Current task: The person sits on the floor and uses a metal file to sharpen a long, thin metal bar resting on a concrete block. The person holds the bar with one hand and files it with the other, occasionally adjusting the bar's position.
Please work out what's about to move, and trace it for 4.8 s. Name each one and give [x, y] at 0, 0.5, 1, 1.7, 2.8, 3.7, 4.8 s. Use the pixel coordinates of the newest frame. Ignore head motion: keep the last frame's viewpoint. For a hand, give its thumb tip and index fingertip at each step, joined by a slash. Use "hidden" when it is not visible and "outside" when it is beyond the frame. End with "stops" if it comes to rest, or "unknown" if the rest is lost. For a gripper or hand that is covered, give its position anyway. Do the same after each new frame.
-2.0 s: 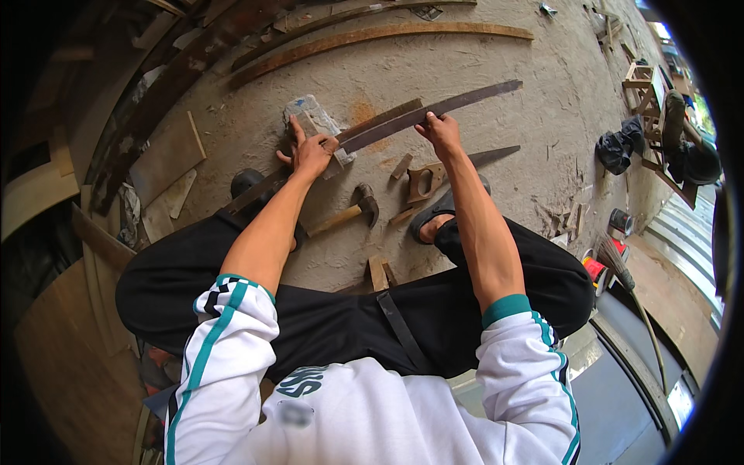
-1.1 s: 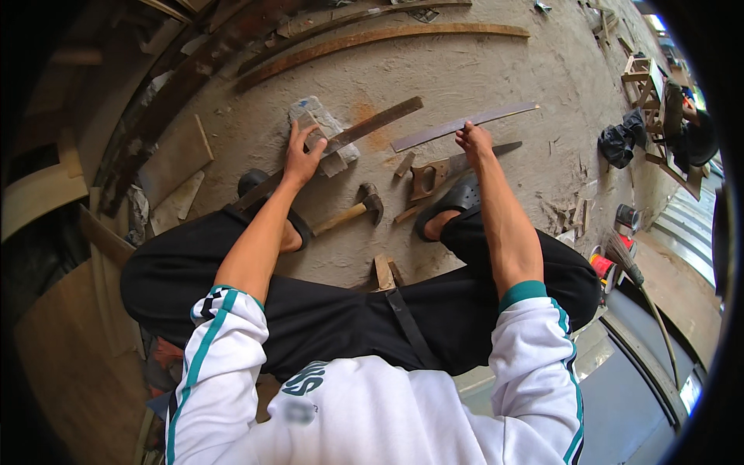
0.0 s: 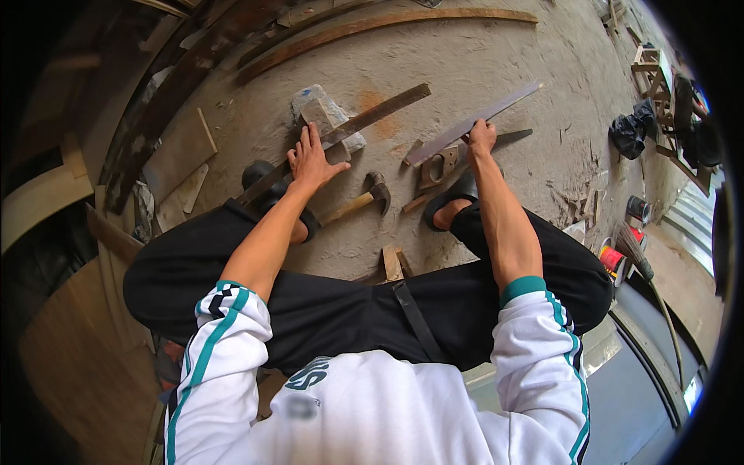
long thin metal straightedge: [474, 121] [345, 137] [339, 140] [342, 138] [342, 138] [342, 138] [336, 137]
small thin marking tool: hidden hidden hidden hidden [553, 133] [448, 129] hidden
left hand: [346, 164]/[310, 123] [338, 144]/[321, 116] [343, 149]/[331, 120] [460, 154]/[462, 120] [475, 181]/[459, 141] [444, 180]/[445, 162] [349, 151]/[315, 113]
right hand: [475, 119]/[476, 119] [357, 145]/[359, 135] [358, 149]/[360, 146] [498, 193]/[497, 193] [553, 138]/[553, 137] [456, 130]/[449, 125] [354, 192]/[365, 176]

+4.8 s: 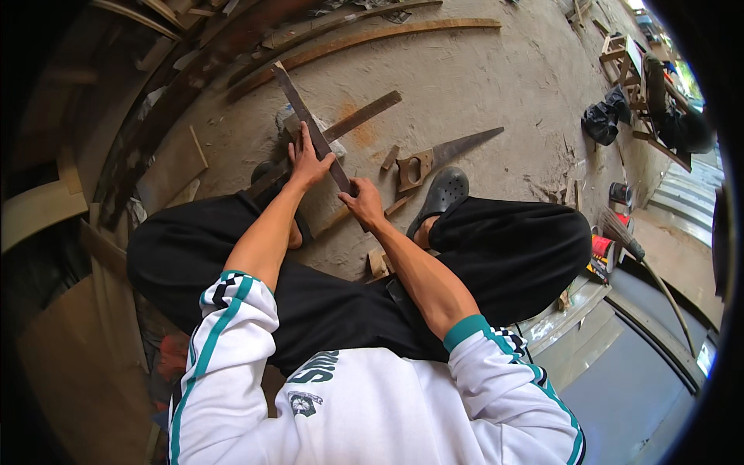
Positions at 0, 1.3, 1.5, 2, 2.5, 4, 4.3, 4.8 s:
right hand: [339, 195]/[349, 179] [344, 190]/[350, 175] [343, 190]/[350, 175] [345, 189]/[353, 174] [348, 189]/[356, 173] [334, 133]/[337, 132] [332, 133]/[334, 132] [339, 151]/[344, 152]

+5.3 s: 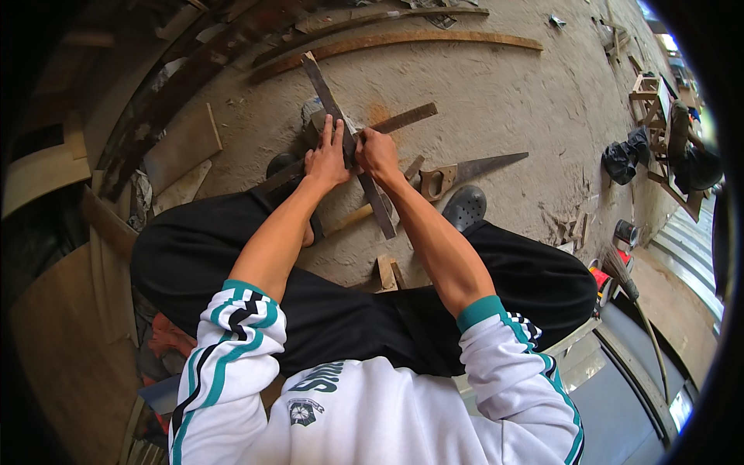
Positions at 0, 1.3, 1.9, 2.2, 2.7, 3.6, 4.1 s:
right hand: [359, 138]/[361, 138] [360, 140]/[361, 140] [363, 154]/[367, 154] [362, 142]/[365, 143] [359, 146]/[360, 145] [357, 136]/[360, 138] [376, 172]/[379, 175]

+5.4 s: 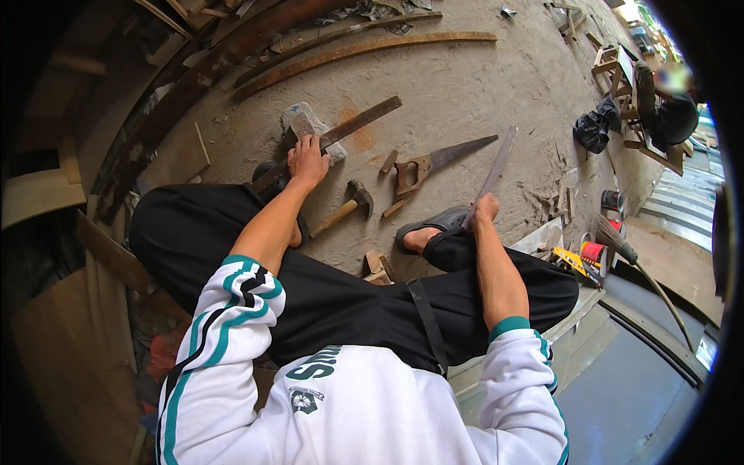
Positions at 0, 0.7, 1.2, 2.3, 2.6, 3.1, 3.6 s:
long thin metal straightedge: [493, 179] [500, 176] [498, 163] stops
dark brown wooden strip: [322, 142] [320, 146] [326, 137] [321, 140] [338, 135] [347, 135] [327, 141]
left hand: [326, 156]/[316, 135] [314, 159]/[309, 144] [326, 147]/[319, 131] [315, 158]/[298, 147] [331, 155]/[313, 141] [346, 147]/[332, 131] [326, 153]/[318, 134]
right hand: [490, 193]/[483, 197] [465, 189]/[463, 191] [448, 166]/[451, 168] [393, 179]/[408, 169] [391, 175]/[410, 159] [399, 184]/[415, 164] [400, 182]/[417, 162]

